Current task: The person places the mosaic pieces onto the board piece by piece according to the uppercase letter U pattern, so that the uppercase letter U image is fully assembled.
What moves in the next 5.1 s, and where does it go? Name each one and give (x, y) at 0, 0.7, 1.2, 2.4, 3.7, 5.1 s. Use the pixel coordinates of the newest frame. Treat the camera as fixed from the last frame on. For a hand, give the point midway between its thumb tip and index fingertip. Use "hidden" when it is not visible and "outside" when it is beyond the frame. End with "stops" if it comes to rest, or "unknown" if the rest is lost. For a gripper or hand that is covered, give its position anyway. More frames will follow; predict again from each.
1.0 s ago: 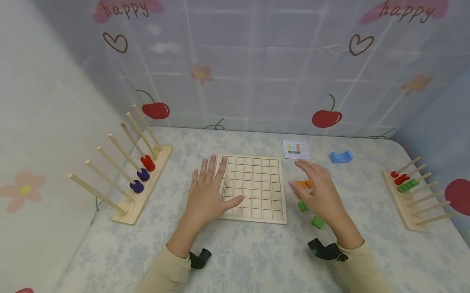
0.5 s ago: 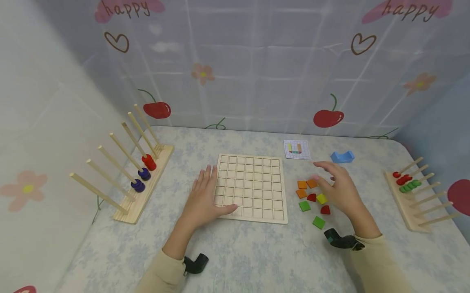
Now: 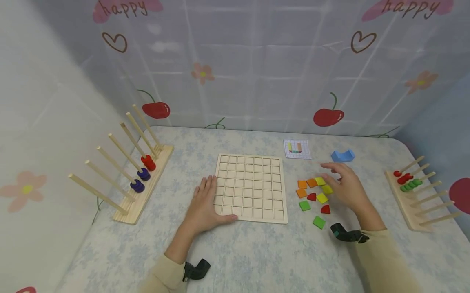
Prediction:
yellow square mosaic tile: (320, 181) (320, 181) (319, 180) (305, 170) (241, 166) (231, 166)
right hand: (324, 170) (325, 175) (322, 177) (309, 170) (244, 164) (234, 167)

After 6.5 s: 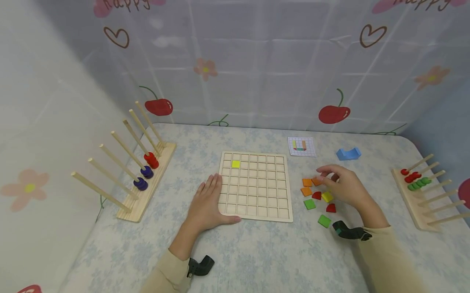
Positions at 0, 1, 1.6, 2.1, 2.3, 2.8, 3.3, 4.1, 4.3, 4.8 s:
yellow square mosaic tile: hidden (332, 188) (332, 184) (305, 173) (290, 170) (255, 170) (237, 171) stops
right hand: (319, 175) (335, 185) (334, 184) (308, 172) (292, 170) (258, 168) (239, 169) (236, 170) (236, 171) (239, 173)

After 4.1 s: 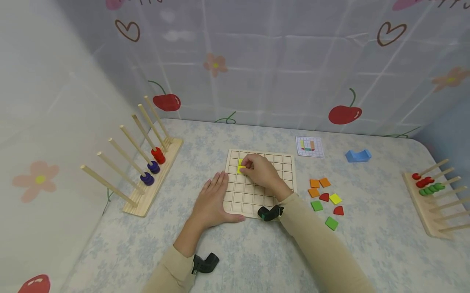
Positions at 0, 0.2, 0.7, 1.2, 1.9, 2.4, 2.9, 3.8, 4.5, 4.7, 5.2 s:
yellow square mosaic tile: (336, 199) (336, 199) (336, 199) (336, 199) (336, 199) (336, 199) (335, 199) (337, 198) (326, 184) (313, 180) (287, 175)
right hand: (243, 169) (243, 170) (246, 171) (274, 174) (326, 185) (338, 191) (335, 195) (339, 197) (326, 184) (315, 180) (288, 174)

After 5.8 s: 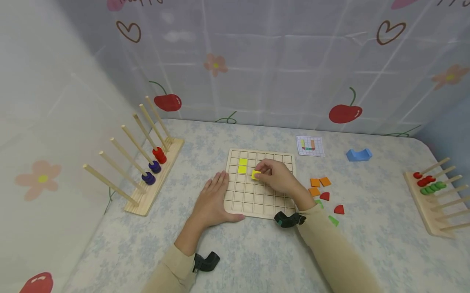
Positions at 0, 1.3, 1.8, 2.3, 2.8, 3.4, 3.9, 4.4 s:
yellow square mosaic tile: (256, 174) (241, 177) stops
right hand: (257, 174) (242, 176) (242, 177) (242, 178) (253, 180) (304, 185) (327, 191) (327, 194)

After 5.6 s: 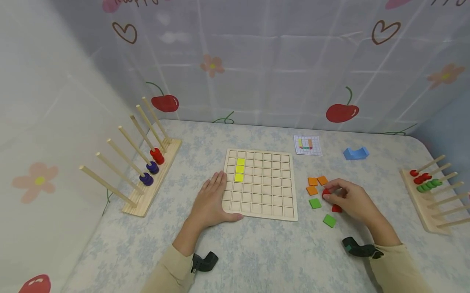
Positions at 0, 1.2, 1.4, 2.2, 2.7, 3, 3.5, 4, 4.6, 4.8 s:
red quarter-circle mosaic tile: (326, 193) (249, 183) (243, 184) (239, 185) stops
right hand: (326, 192) (249, 183) (242, 183) (238, 184) (238, 186) (239, 188) (246, 185) (274, 186) (308, 194) (313, 197)

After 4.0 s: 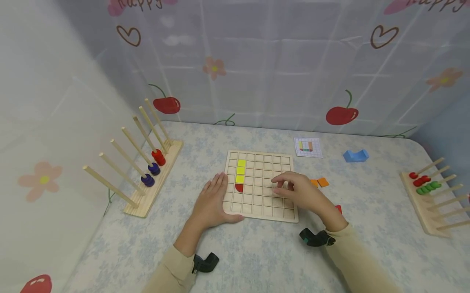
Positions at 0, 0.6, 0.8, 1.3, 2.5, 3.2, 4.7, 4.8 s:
green square mosaic tile: (315, 205) (315, 205) (315, 205) (314, 204) (303, 196) (265, 187) (247, 188) (247, 188)
right hand: (274, 187) (309, 196) (313, 198) (315, 203) (303, 198) (265, 188) (249, 191) (250, 191)

